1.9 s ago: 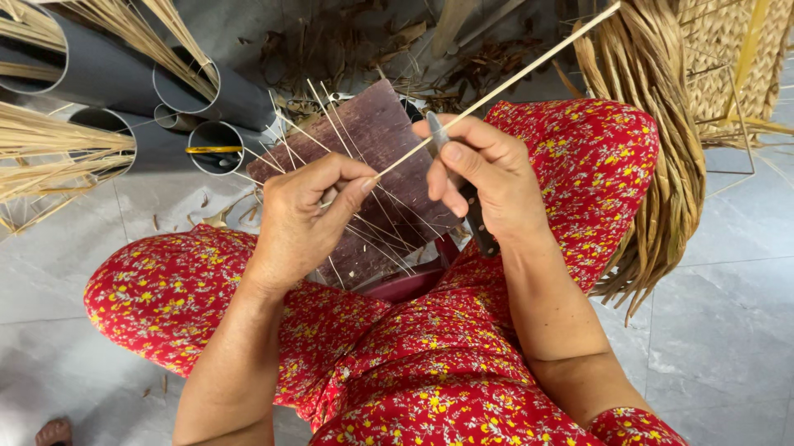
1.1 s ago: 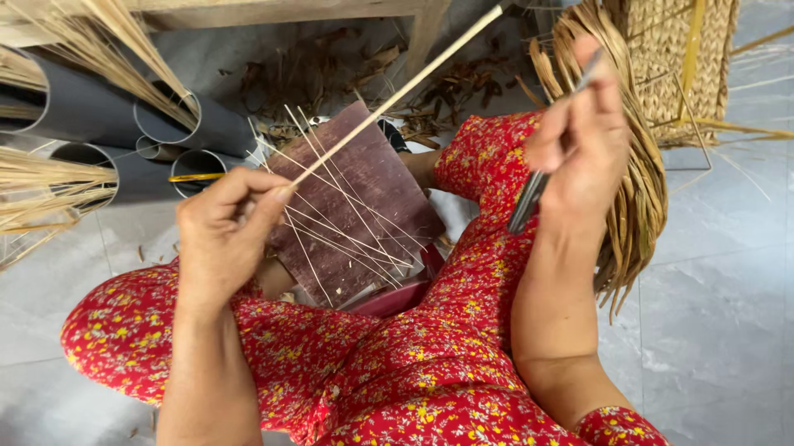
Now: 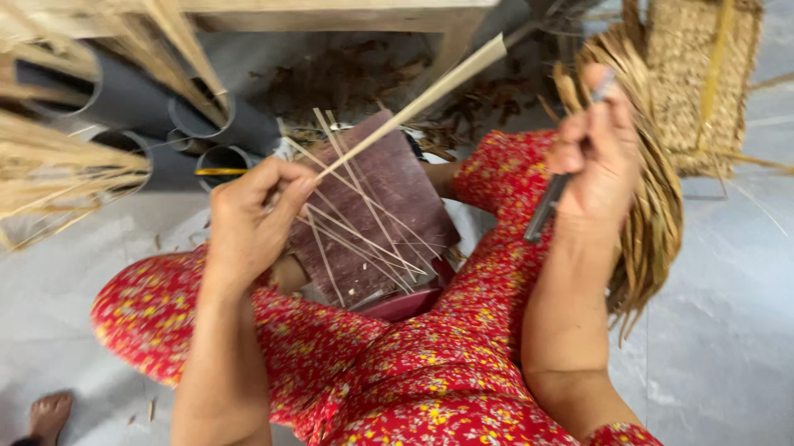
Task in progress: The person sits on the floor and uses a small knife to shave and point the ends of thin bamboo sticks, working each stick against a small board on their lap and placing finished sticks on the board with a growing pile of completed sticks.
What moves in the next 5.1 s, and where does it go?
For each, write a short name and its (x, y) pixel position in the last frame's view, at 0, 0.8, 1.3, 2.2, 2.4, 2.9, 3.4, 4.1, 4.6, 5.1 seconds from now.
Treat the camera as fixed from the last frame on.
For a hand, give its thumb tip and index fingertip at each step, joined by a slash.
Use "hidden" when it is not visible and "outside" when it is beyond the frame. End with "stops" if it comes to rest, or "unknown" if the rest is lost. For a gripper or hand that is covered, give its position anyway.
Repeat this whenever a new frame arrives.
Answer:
small black-handled knife: (564, 167) (593, 150) (438, 206) (482, 193) (476, 187) (558, 168) (480, 192) (507, 181) (495, 181) (534, 173)
thin bamboo stick: (407, 114) (438, 104) (468, 123) (453, 132) (454, 138) (430, 99) (475, 134) (456, 127) (461, 124) (468, 132)
left hand: (317, 182)/(317, 180) (350, 166)/(347, 162) (367, 193)/(368, 190) (354, 194)/(353, 193) (354, 195)/(352, 193) (342, 179)/(345, 176) (372, 192)/(371, 189) (362, 186)/(360, 180) stops
right hand: (589, 101)/(581, 73) (618, 85)/(620, 70) (422, 171)/(403, 151) (478, 150)/(465, 115) (469, 145)/(449, 125) (581, 112)/(574, 81) (468, 150)/(450, 130) (494, 152)/(526, 77) (479, 150)/(477, 108) (542, 134)/(551, 96)

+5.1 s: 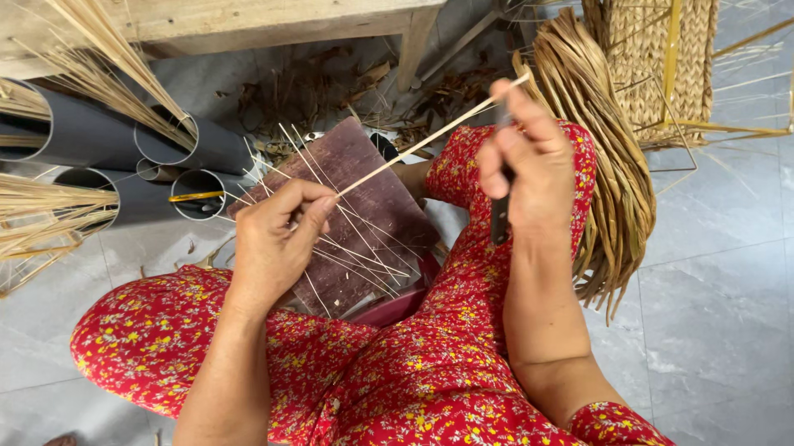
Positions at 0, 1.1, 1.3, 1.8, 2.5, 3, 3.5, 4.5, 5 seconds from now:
small black-handled knife: (501, 171) (480, 177) (548, 154) (418, 217) (405, 207) (393, 219) (409, 232) (389, 235) (386, 238)
thin bamboo stick: (431, 138) (430, 143) (413, 132) (341, 175) (364, 173) (350, 200) hidden hidden hidden
small bunch of thin bamboo sticks: (344, 207) (344, 207) (344, 207) (344, 207) (344, 207) (344, 207) (362, 217) (364, 227) (365, 218)
left hand: (331, 199)/(332, 199) (332, 203)/(332, 203) (315, 197)/(318, 198) (341, 169)/(345, 165) (287, 151)/(291, 144) (271, 132)/(274, 125) (265, 176)/(266, 172) (325, 216)/(314, 222) (299, 203)/(284, 210)
right hand: (504, 131)/(508, 94) (476, 135)/(461, 113) (564, 98)/(557, 72) (393, 177)/(370, 152) (382, 194)/(366, 177) (361, 207)/(367, 206) (349, 216)/(375, 188) (340, 217)/(349, 219) (336, 220)/(342, 220)

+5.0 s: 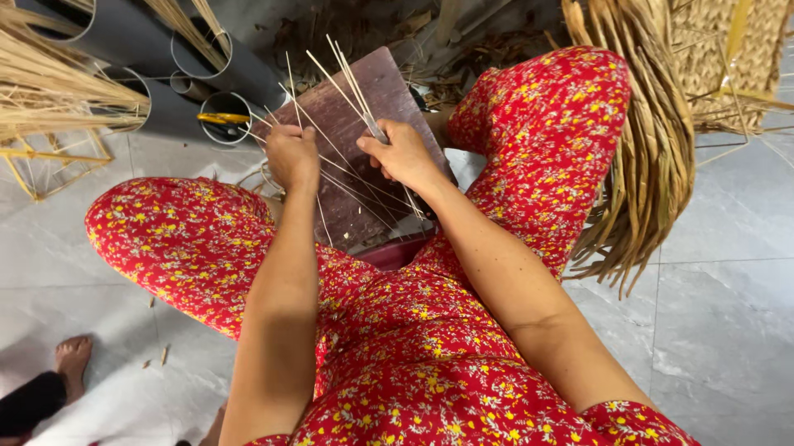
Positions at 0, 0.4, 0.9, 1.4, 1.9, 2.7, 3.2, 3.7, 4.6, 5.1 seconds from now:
small black-handled knife: (395, 161) (384, 166) (413, 118) (406, 58) (448, 65) (444, 73) (410, 96) (419, 90) (433, 77) (401, 106)
long thin bamboo stick: (305, 149) (297, 149) (290, 73) outside (371, 15) outside outside outside outside outside
left hand: (316, 120)/(301, 125) (297, 123)/(289, 129) (291, 62)/(297, 61) (342, 50)/(349, 43) (341, 77)/(345, 77) (345, 85)/(347, 81) (344, 72)/(349, 72) (347, 65)/(352, 64) (349, 66)/(354, 68) (344, 62)/(346, 63)
right hand: (349, 133)/(355, 137) (344, 139)/(348, 141) (396, 87)/(382, 56) outside (433, 10)/(405, 0) (425, 19)/(401, 3) (396, 49)/(372, 40) (406, 36)/(382, 18) (418, 21)/outside (377, 59)/(352, 42)

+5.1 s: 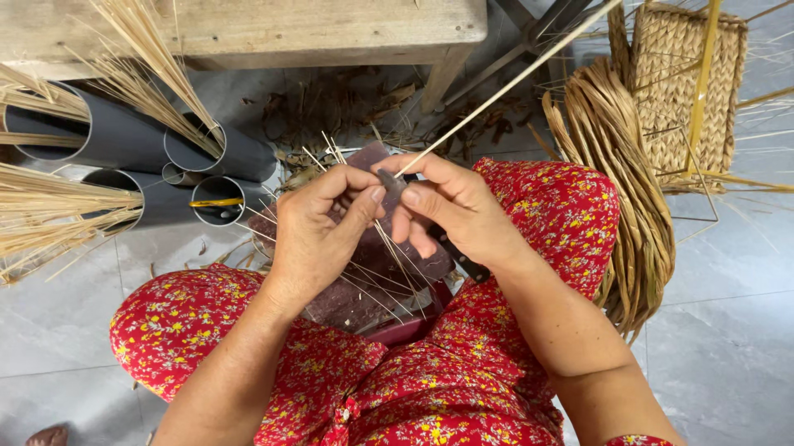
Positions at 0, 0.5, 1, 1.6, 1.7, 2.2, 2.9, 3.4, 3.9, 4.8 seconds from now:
small black-handled knife: (433, 228) (498, 180) (547, 162) (515, 170) (517, 168) (565, 153) (467, 208) (432, 226) (478, 190) (490, 190)
long thin bamboo stick: (506, 89) (520, 95) (545, 105) (525, 102) (529, 100) (548, 102) (526, 97) (504, 91) (513, 97) (531, 95)
left hand: (380, 191)/(380, 189) (377, 196)/(375, 197) (359, 200)/(358, 200) (364, 199)/(361, 202) (367, 200)/(364, 203) (345, 199)/(346, 202) (363, 197)/(359, 198) (387, 194)/(379, 192) (385, 197)/(377, 197) (377, 203)/(371, 200)
right hand: (411, 190)/(385, 172) (491, 134)/(465, 118) (559, 105)/(533, 90) (506, 121)/(481, 107) (513, 118)/(488, 102) (572, 97)/(549, 75) (459, 157)/(433, 134) (409, 186)/(380, 170) (458, 150)/(429, 136) (494, 138)/(469, 119)

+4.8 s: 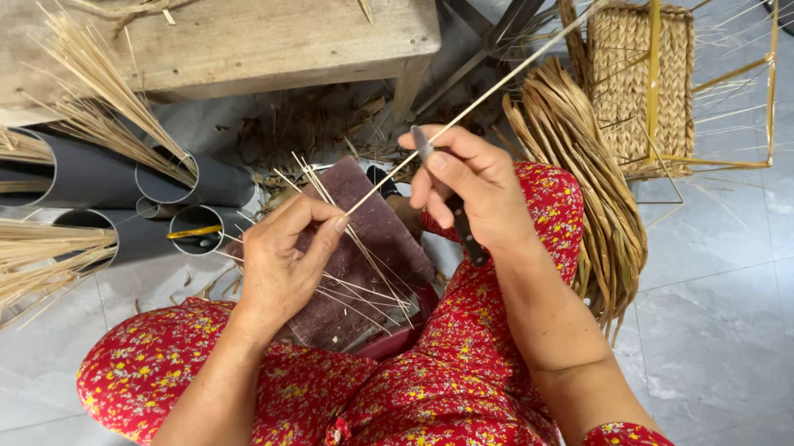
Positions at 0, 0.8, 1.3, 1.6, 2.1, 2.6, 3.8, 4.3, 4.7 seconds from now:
small black-handled knife: (450, 198) (503, 165) (448, 197) (492, 172) (455, 192) (455, 191) (414, 228) (421, 216) (431, 215)
long thin bamboo stick: (478, 104) (491, 108) (477, 102) (442, 90) (460, 105) (458, 106) (453, 101) (431, 103) (440, 100)
left hand: (342, 221)/(335, 218) (329, 218)/(324, 212) (326, 208)/(317, 202) (316, 202)/(310, 194) (332, 222)/(330, 223) (332, 223)/(330, 226) (339, 220)/(336, 210) stops
right hand: (448, 147)/(423, 131) (506, 114)/(481, 97) (441, 148)/(417, 131) (484, 119)/(464, 81) (441, 149)/(414, 131) (440, 146)/(414, 131) (387, 186)/(356, 170) (399, 172)/(374, 163) (415, 167)/(388, 145)

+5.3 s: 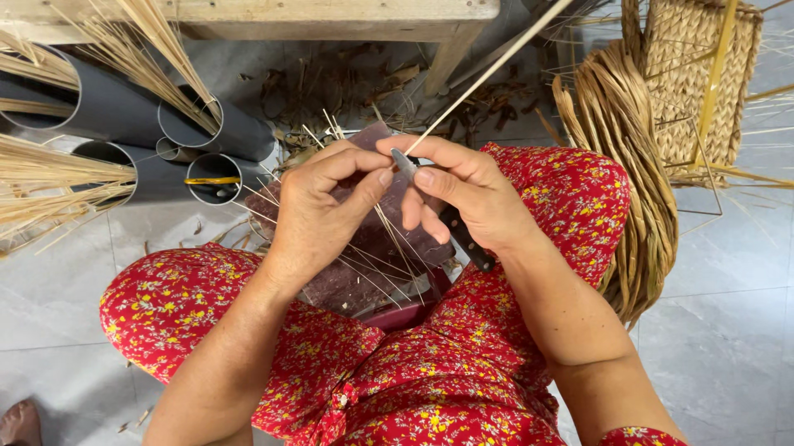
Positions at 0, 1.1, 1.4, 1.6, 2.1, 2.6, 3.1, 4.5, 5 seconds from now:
small black-handled knife: (443, 212) (444, 215) (446, 212) (448, 211) (443, 208) (471, 197) (465, 193) (421, 196) (413, 202)
long thin bamboo stick: (490, 72) (481, 79) (482, 76) (483, 76) (523, 78) (524, 82) (510, 76) (385, 176) (390, 184)
left hand: (387, 175)/(387, 164) (402, 182)/(397, 179) (404, 184)/(400, 180) (404, 185)/(402, 181) (395, 179)/(392, 178) (388, 182)/(385, 181) (369, 177)/(363, 178) (307, 172)/(296, 171) (312, 188)/(302, 194)
right hand: (416, 172)/(382, 145) (430, 172)/(397, 166) (432, 169)/(404, 170) (434, 166)/(407, 172) (428, 171)/(452, 140) (473, 152)/(477, 141) (459, 159)/(454, 117) (391, 182)/(379, 171) (379, 192)/(374, 182)

